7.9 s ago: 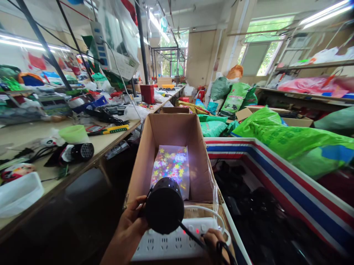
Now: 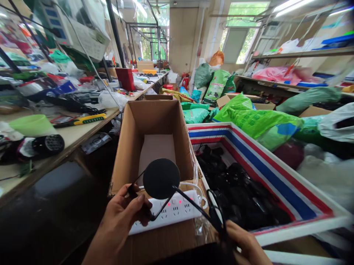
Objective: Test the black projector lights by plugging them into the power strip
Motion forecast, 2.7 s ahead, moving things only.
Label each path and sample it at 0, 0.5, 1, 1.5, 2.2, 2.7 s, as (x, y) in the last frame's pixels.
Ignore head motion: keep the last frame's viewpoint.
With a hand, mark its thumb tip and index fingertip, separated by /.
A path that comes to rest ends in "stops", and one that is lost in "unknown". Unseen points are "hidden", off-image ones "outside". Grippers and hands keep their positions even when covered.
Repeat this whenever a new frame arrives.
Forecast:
black projector light: (161, 180) (153, 178) (145, 180) stops
left hand: (146, 193)/(139, 190) (141, 192)/(135, 189) (138, 188)/(132, 183) (134, 187)/(128, 181) stops
right hand: (214, 231)/(212, 235) (192, 205)/(188, 203) (190, 208)/(184, 210) stops

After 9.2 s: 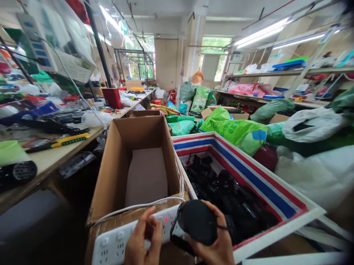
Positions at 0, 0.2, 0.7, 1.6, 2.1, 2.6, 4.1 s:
black projector light: (197, 222) (196, 212) (176, 212) (138, 191) (131, 194) (125, 200) (121, 205)
right hand: (188, 227)/(205, 201) (196, 223)/(212, 198) (216, 254)/(222, 249) (181, 222)/(179, 218) (172, 225)/(168, 230) (176, 230)/(169, 226) (179, 232)/(170, 226)

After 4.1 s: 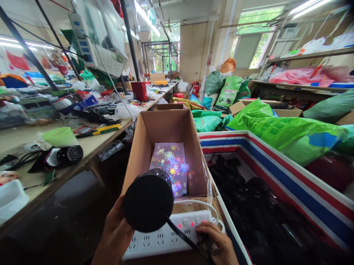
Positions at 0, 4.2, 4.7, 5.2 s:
black projector light: hidden (238, 194) (245, 226) (222, 242)
right hand: (207, 244)/(196, 234) (244, 195)/(242, 199) (262, 254)/(248, 213) outside/(240, 223)

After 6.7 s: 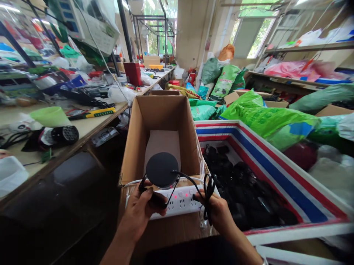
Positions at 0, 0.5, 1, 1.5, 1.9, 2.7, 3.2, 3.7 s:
black projector light: (162, 172) (155, 174) (151, 174) (151, 175) (150, 176) (155, 176) (176, 181) (199, 197)
left hand: (155, 189)/(152, 185) (151, 182)/(153, 181) (144, 177)/(145, 175) (144, 178)/(145, 178) (142, 181)/(139, 174) (147, 181)/(146, 179) (169, 197)/(168, 192) (186, 220)/(191, 211)
right hand: (201, 200)/(194, 199) (197, 203)/(189, 202) (195, 207)/(191, 201) (195, 205)/(190, 200) (195, 205)/(190, 200) (193, 202)/(191, 200) (207, 204)/(209, 178) (213, 215)/(217, 186)

